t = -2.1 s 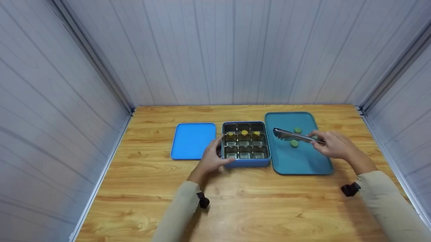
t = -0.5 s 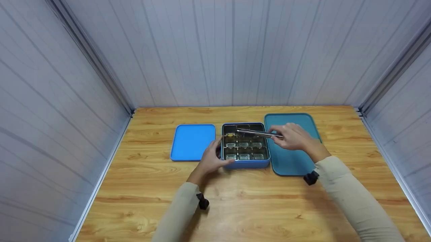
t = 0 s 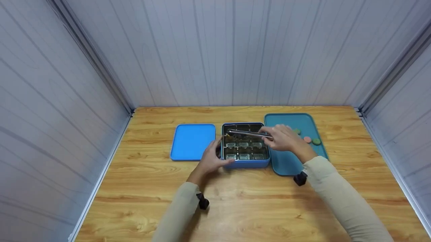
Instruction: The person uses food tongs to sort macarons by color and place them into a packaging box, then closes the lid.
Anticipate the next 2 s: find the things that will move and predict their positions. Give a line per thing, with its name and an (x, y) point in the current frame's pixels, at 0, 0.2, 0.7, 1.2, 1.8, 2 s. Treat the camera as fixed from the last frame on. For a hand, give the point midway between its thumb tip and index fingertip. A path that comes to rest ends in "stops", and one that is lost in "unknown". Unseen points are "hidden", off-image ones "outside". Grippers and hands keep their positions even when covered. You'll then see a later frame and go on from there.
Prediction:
metal food tongs: (251, 134) (249, 135) (247, 137) (248, 136) (255, 133) (260, 131)

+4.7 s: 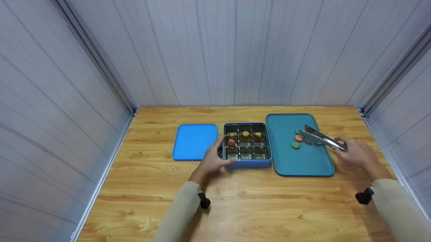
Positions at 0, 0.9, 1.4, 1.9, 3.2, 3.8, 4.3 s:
metal food tongs: (324, 138) (324, 139) (324, 139) (326, 136) (302, 129) (288, 125) (275, 125)
right hand: (331, 144) (331, 144) (331, 145) (333, 142) (310, 133) (296, 130) (284, 129)

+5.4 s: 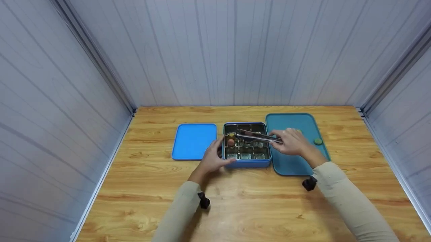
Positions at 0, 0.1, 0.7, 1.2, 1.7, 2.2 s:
metal food tongs: (259, 136) (259, 137) (259, 138) (260, 138) (267, 137) (281, 136)
pink macaron: (245, 134) (245, 135) (245, 145) stops
right hand: (266, 138) (266, 138) (266, 139) (267, 139) (274, 139) (287, 138)

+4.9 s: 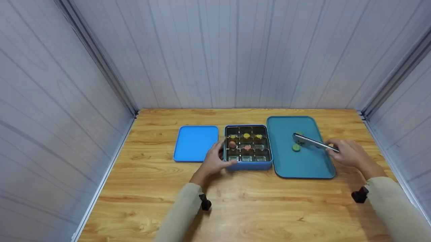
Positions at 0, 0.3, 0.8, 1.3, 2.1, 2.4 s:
metal food tongs: (315, 143) (316, 141) (315, 139) (310, 136) (296, 133) hidden
right hand: (322, 148) (323, 147) (323, 144) (318, 140) (304, 136) unknown

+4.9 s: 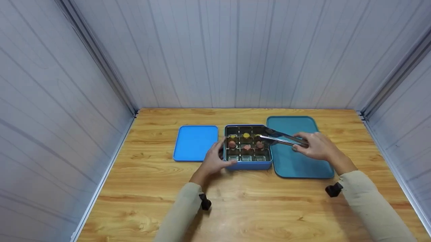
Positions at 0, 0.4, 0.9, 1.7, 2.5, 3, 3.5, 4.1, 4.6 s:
metal food tongs: (283, 138) (294, 138) (304, 139) (312, 147) (312, 148) (312, 145) (309, 143) (299, 139) (288, 137)
right hand: (291, 141) (300, 141) (312, 144) (320, 152) (321, 154) (320, 151) (317, 147) (308, 143) (296, 140)

